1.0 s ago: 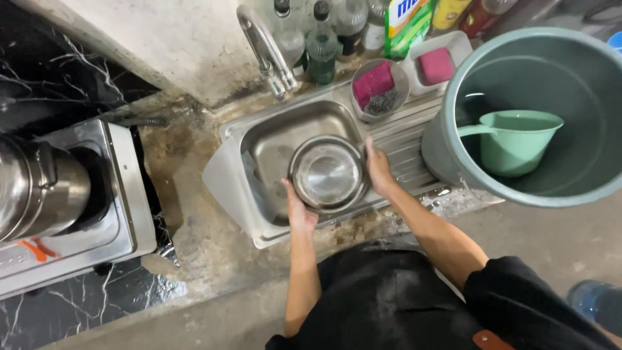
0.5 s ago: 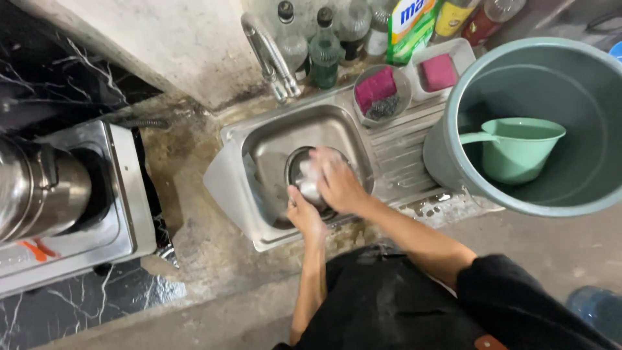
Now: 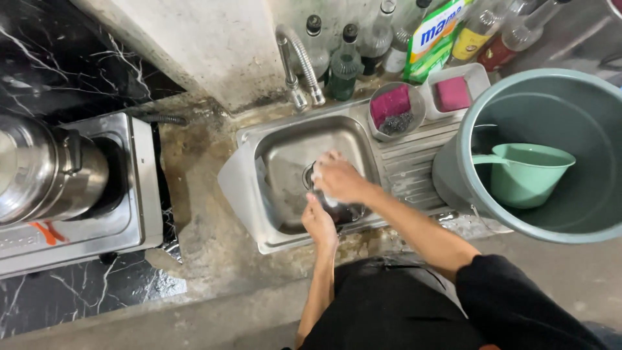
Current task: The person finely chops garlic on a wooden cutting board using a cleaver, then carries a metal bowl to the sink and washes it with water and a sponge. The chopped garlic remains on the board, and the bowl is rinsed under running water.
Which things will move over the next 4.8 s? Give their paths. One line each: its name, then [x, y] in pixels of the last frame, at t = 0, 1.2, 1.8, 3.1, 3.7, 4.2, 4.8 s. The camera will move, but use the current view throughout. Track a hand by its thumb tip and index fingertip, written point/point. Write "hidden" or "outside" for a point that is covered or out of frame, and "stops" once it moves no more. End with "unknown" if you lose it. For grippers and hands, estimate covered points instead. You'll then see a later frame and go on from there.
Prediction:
round metal bowl: [338, 199] [330, 187] [356, 192] [375, 222] [383, 226] [387, 233] [390, 231]
steel wool scourer: [396, 123] [396, 123] hidden [415, 151] [368, 210] [370, 220] [370, 233]
worn pale pink sponge: [321, 169] [350, 170] [391, 103] [398, 131] stops
left hand: [308, 193]/[325, 207] [300, 198]/[314, 187] [375, 230]/[368, 219] [347, 231]/[339, 205] [352, 206]/[350, 201] [362, 209]/[358, 203] [364, 206]/[361, 201]
right hand: [318, 182]/[319, 180] [347, 182]/[343, 172] [395, 117]/[405, 103] [415, 151]/[417, 134] [369, 221]/[366, 212] [370, 236]/[368, 227] [373, 243]/[374, 238]

